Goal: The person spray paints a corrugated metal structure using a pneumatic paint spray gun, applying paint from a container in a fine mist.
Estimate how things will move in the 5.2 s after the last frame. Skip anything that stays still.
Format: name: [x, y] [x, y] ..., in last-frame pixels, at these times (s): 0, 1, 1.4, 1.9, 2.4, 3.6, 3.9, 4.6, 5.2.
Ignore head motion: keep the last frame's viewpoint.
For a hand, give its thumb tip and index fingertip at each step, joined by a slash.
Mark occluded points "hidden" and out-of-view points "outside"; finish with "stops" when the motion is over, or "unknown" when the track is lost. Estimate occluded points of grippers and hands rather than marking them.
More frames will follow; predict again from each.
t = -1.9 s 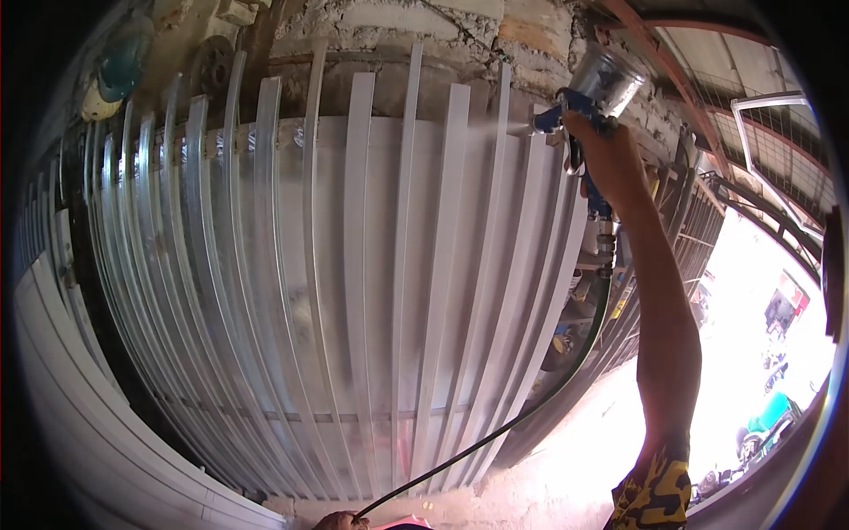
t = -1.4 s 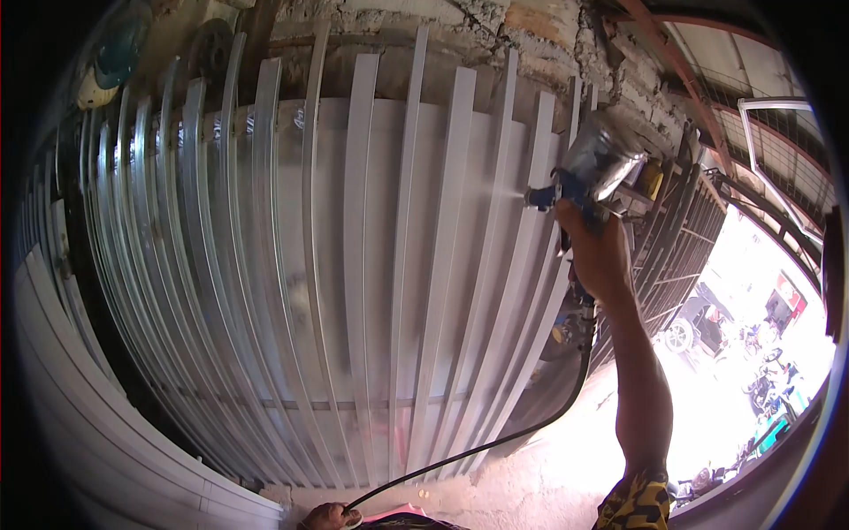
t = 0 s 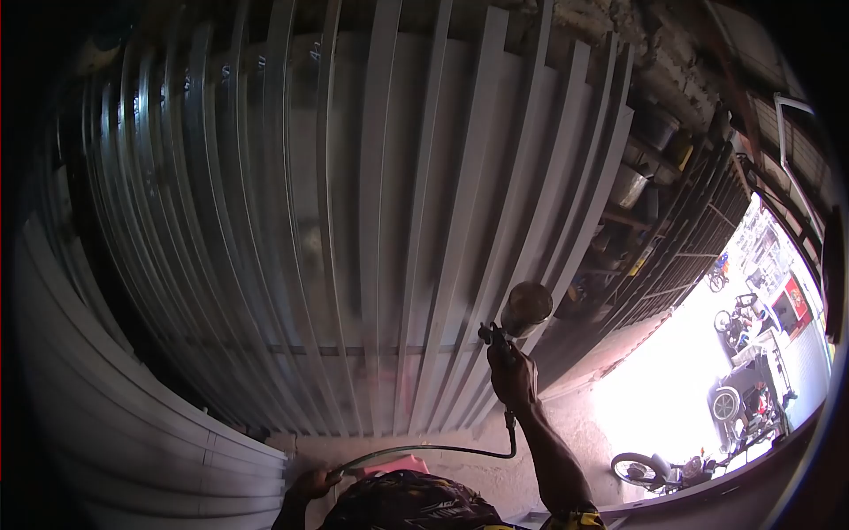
blue spray gun with metal cup: [511, 329] [573, 149] [600, 35] outside outside [539, 248] [519, 295] [486, 361] [482, 339]
green air hose: [431, 448] [492, 384] [530, 342] [543, 290] [525, 310] [439, 411] [422, 426] [402, 449] [407, 439]
left hand: [342, 478]/[335, 477] [353, 460]/[345, 458] [363, 455]/[355, 450] [376, 451]/[363, 450] [357, 453]/[348, 447] [320, 468]/[307, 461] [316, 473]/[301, 470] [318, 476]/[300, 481] [316, 477]/[302, 478]
right hand: [494, 348]/[498, 351] [551, 164]/[556, 182] [580, 40]/[579, 51] outside outside/[581, 13] [515, 274]/[525, 269] [496, 321]/[505, 312] [467, 385]/[475, 375] [465, 362]/[469, 356]

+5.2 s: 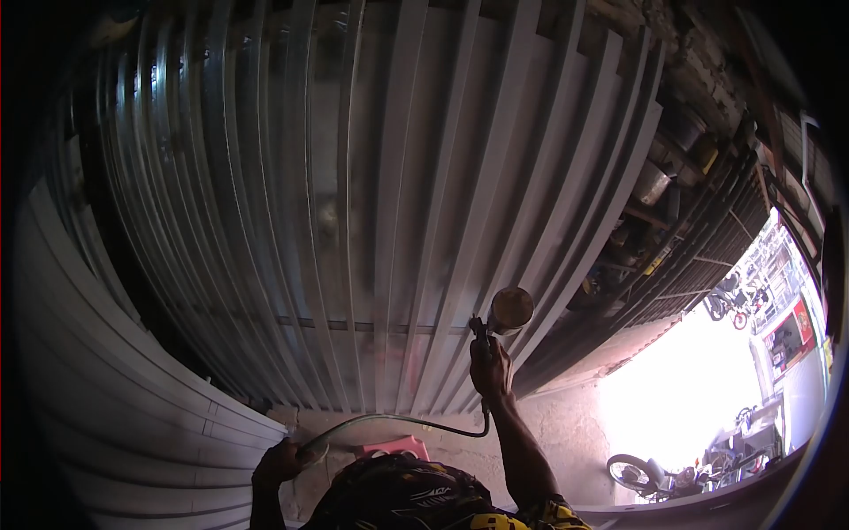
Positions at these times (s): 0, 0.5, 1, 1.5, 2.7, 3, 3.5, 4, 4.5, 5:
blue spray gun with metal cup: [496, 323] [516, 267] [568, 148] [630, 1] outside outside outside [567, 90] [517, 201] [465, 288]
green air hose: [411, 420] [425, 399] [466, 353] [530, 290] [497, 274] [495, 282] [490, 321] [458, 359] [425, 393] [399, 433]
left hand: [315, 454]/[300, 453] [316, 449]/[299, 449] [321, 440]/[311, 437] [337, 442]/[327, 433] [300, 454]/[292, 450] [301, 456]/[294, 450] [304, 454]/[299, 448] [306, 450]/[298, 446] [307, 450]/[296, 447] [299, 459]/[292, 456]
right hand: [476, 345]/[481, 340] [494, 289]/[501, 286] [544, 167]/[549, 168] [604, 3]/[604, 16] outside outside [564, 4]/[572, 38] [545, 105]/[550, 118] [496, 224]/[505, 222] [446, 306]/[454, 314]

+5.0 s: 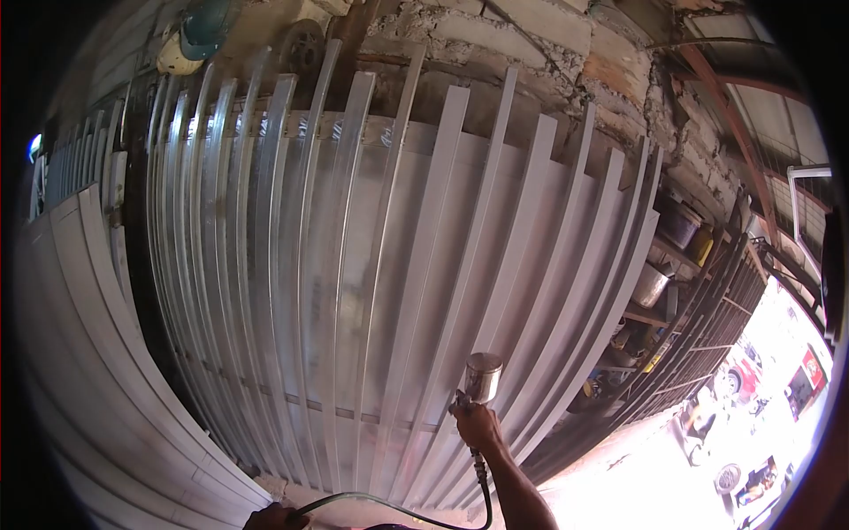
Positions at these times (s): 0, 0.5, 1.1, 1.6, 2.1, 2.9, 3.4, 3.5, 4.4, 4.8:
blue spray gun with metal cup: [474, 392] [479, 342] [570, 182] [596, 100] [596, 90] [561, 186] [530, 263] [526, 273] [462, 397] [461, 363]
green air hose: [405, 510] [412, 488] [482, 431] [516, 398] [535, 387] [498, 421] [477, 445] [476, 448] [436, 508] [442, 496]
left hand: [306, 520]/[298, 517] [302, 525]/[294, 523] [314, 519]/[303, 514] [326, 516]/[320, 517] [336, 513]/[331, 516] [323, 516]/[316, 518] [331, 515]/[322, 521] [332, 516]/[322, 521] outside outside
right hand: [456, 407]/[462, 414] [462, 363]/[465, 369] [557, 195]/[554, 223] [579, 105]/[576, 130] [578, 91]/[576, 111] [546, 196]/[545, 218] [518, 284]/[516, 287] [515, 294]/[512, 297] [459, 420]/[460, 418] [454, 384]/[456, 383]

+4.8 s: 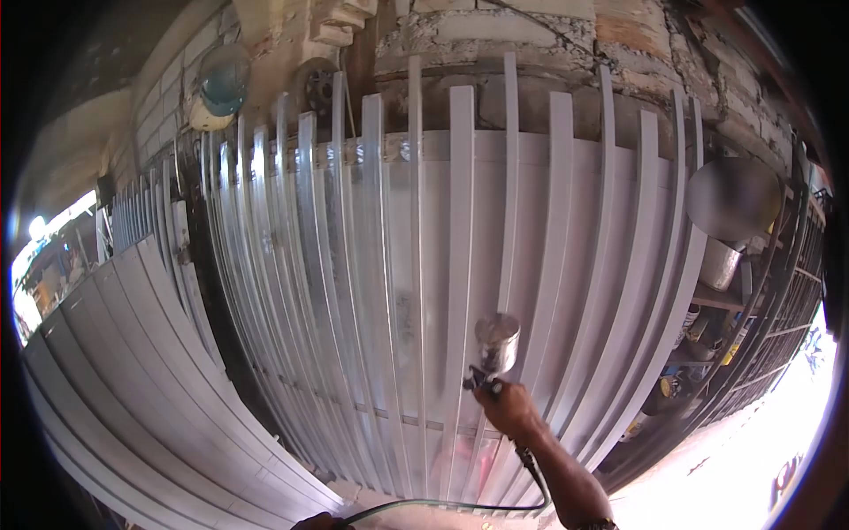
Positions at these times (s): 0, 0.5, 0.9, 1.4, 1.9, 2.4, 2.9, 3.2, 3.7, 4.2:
blue spray gun with metal cup: [490, 368] [482, 262] [480, 164] [469, 66] [467, 52] [465, 88] [466, 159] [468, 223] [456, 311] [456, 365]
green air hose: [458, 505] [446, 461] [449, 424] [438, 389] [433, 386] [427, 389] [427, 411] [426, 427] [409, 457] [404, 484]
left hand: outside/[343, 529] [340, 519]/[328, 515] [333, 512]/[321, 509] [333, 504]/[321, 507] [331, 506]/[321, 508] [325, 505]/[319, 505] [326, 505]/[317, 503] [329, 504]/[314, 503] [323, 509]/[312, 508] [319, 517]/[309, 516]
right hand: [479, 391]/[486, 390] [468, 285]/[477, 291] [463, 184]/[479, 199] [450, 79]/[474, 106] [441, 64]/[466, 81] [446, 101]/[466, 124] [451, 182]/[466, 192] [451, 246]/[461, 242] [442, 334]/[453, 326] [442, 384]/[452, 377]

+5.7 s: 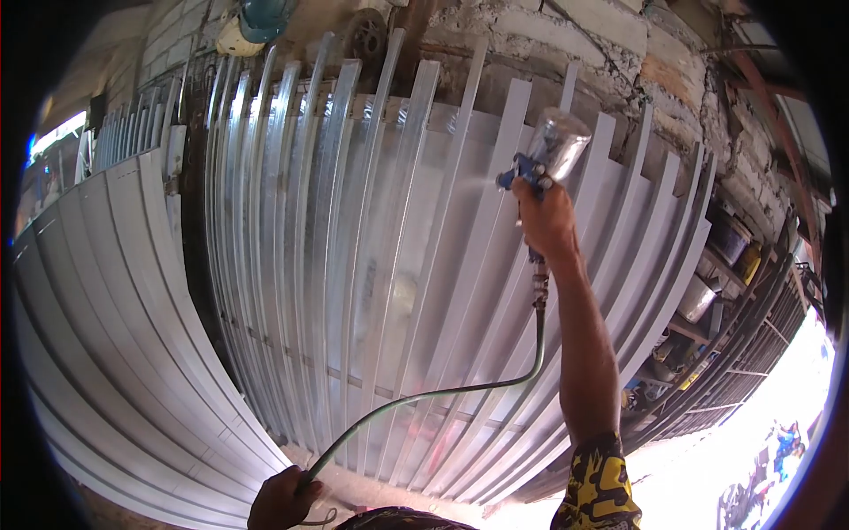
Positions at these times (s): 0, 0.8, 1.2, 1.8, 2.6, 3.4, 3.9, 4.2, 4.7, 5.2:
blue spray gun with metal cup: [543, 166] [557, 52] [535, 54] [505, 119] [444, 276] [447, 306] [475, 225] [498, 162] [522, 68] [529, 19]
green air hose: [458, 390] [473, 327] [459, 336] [437, 364] [395, 431] [398, 442] [417, 405] [434, 379] [455, 337] [468, 306]
left hand: [320, 489]/[307, 488] [318, 479]/[318, 483] [310, 483]/[310, 486] [305, 487]/[301, 491] [304, 494]/[288, 494] [313, 494]/[301, 496] [311, 493]/[300, 494] [311, 491]/[304, 495] [312, 486]/[309, 491] [312, 480]/[315, 487]
right hand: [521, 184]/[526, 190] [535, 57]/[540, 85] [513, 60]/[518, 86] [485, 132]/[493, 142] [428, 297]/[437, 292] [431, 326]/[439, 319] [457, 241]/[464, 237] [480, 175]/[484, 179] [503, 75]/[509, 99] [508, 24]/[520, 40]

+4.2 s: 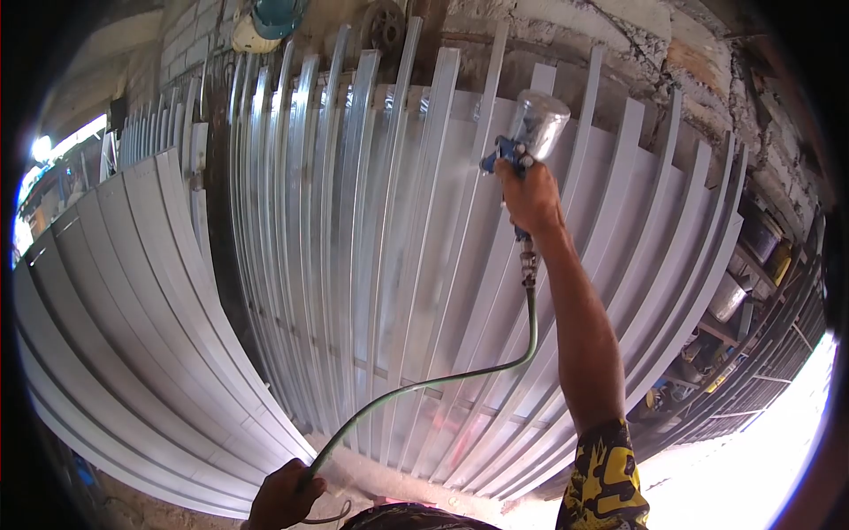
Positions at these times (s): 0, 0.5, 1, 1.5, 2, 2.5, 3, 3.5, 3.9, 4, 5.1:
blue spray gun with metal cup: [521, 150] [541, 50] outside [536, 3] [503, 67] [477, 179] [460, 283] [456, 255] [463, 190] [464, 181] outside
green air hose: [451, 378] [470, 336] [484, 304] [483, 304] [465, 345] [437, 397] [412, 445] [402, 431] [407, 408] [408, 404] [440, 314]
left hand: [321, 484]/[315, 487] [322, 479]/[319, 483] [322, 474]/[324, 480] [323, 472]/[325, 480] [319, 479]/[321, 486] [313, 493]/[305, 494] [312, 498]/[308, 499] [312, 500]/[300, 500] [306, 500]/[293, 499] [306, 499]/[293, 498] [310, 484]/[304, 486]
right hand: [502, 164]/[508, 168] [521, 57]/[530, 83] [523, 4]/[538, 21] [510, 10]/[528, 29] [481, 81]/[494, 95] [456, 199]/[472, 194] [443, 302]/[457, 297] [437, 274]/[449, 270] [439, 208]/[454, 205] [440, 197]/[455, 195] [473, 3]/[492, 21]

